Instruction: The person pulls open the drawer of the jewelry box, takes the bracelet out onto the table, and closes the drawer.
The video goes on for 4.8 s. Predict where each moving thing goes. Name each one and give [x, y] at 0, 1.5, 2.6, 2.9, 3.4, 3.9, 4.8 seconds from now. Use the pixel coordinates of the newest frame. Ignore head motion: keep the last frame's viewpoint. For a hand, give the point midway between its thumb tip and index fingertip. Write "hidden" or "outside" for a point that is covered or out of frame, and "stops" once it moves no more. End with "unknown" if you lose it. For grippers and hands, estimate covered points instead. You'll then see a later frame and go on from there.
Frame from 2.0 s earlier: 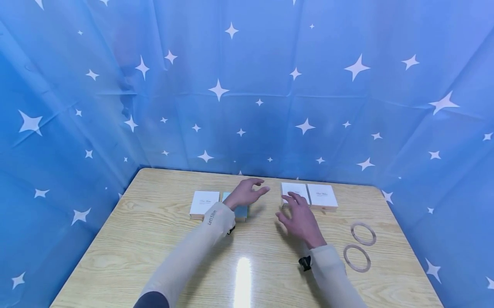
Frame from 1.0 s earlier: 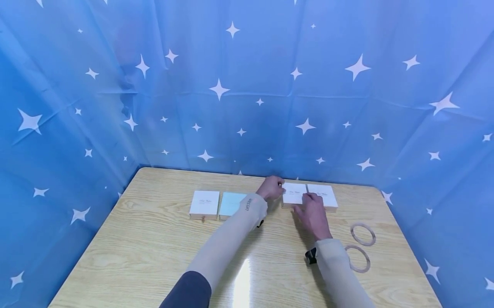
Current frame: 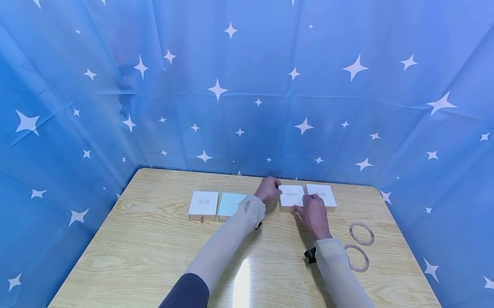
white jewelry box with drawer: [292, 197] [286, 212] [272, 236] [266, 241] [257, 244] stops
left hand: [287, 190] [280, 207] [270, 242] [266, 246] [256, 250] [256, 244] [273, 244]
right hand: [305, 202] [305, 213] [291, 230] [284, 233] [274, 233] [274, 232] [282, 241]

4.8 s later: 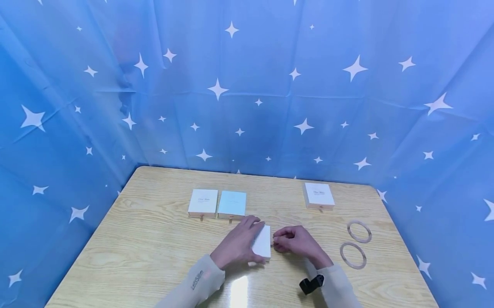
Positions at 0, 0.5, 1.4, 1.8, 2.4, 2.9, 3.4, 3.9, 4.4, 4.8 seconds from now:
right hand: [280, 239] [277, 243] [277, 244] [279, 244] [281, 244] [284, 245] [289, 245] [295, 246] [300, 247] [301, 247]

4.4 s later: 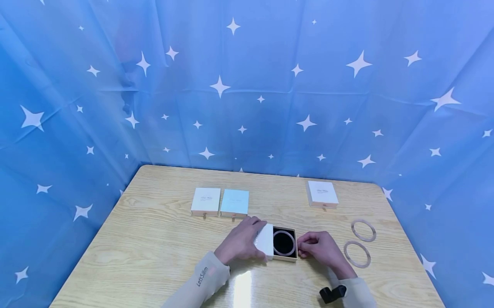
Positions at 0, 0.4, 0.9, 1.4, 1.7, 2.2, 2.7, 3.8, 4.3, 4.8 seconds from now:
pale pink bangle bracelet: [284, 243] [284, 243] [284, 243] [284, 243] [284, 242] [283, 242] [282, 241] [282, 241] [285, 237] [299, 231]
right hand: [303, 246] [304, 246] [304, 239] [295, 239] [289, 243] [283, 242] [283, 240] [281, 241] [287, 238] [300, 229]

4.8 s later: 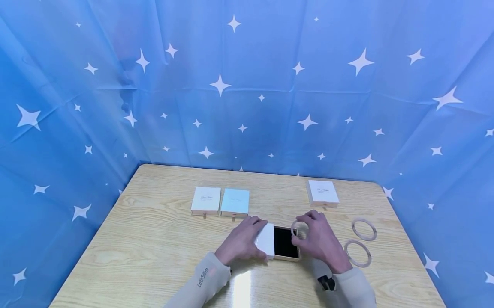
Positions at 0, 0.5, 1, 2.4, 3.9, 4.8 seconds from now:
pale pink bangle bracelet: [301, 231] [324, 226] [345, 228] [383, 252] stops
right hand: [301, 229] [325, 221] [347, 222] [387, 243] [351, 222] [307, 243]

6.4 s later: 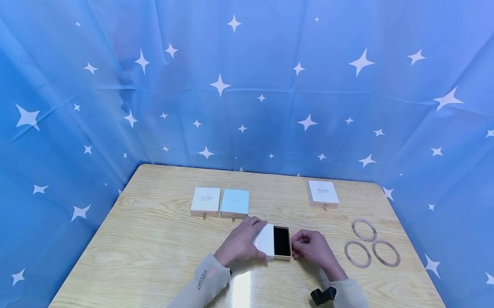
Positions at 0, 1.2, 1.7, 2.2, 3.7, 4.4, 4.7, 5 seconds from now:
white jewelry box with drawer: [265, 241] [263, 240] [261, 242] [262, 244] [267, 243] [281, 231] [282, 227] [281, 223]
left hand: [274, 240] [274, 240] [274, 241] [271, 237] [256, 243] [266, 227] [267, 224] [268, 217]
right hand: [298, 245] [282, 244] [281, 240] [282, 231] [283, 234] [297, 231] [297, 228] [295, 227]

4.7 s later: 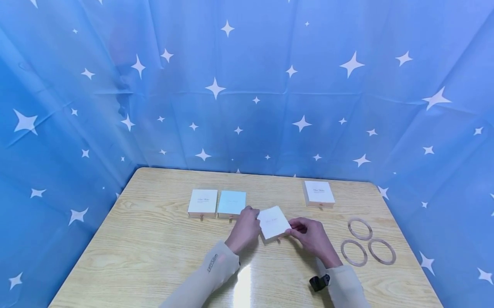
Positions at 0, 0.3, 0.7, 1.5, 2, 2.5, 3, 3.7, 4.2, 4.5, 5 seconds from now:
white jewelry box with drawer: [273, 223] [272, 219] [270, 211] [267, 207] [267, 207] [262, 202] stops
left hand: [264, 224] [265, 217] [264, 207] [264, 203] [263, 203] [276, 188] [295, 184] [309, 180] [312, 186] [314, 185] [313, 189]
right hand: [294, 228] [291, 227] [288, 219] [286, 215] [285, 215] [293, 208] [316, 198] [338, 197] [338, 202] stops

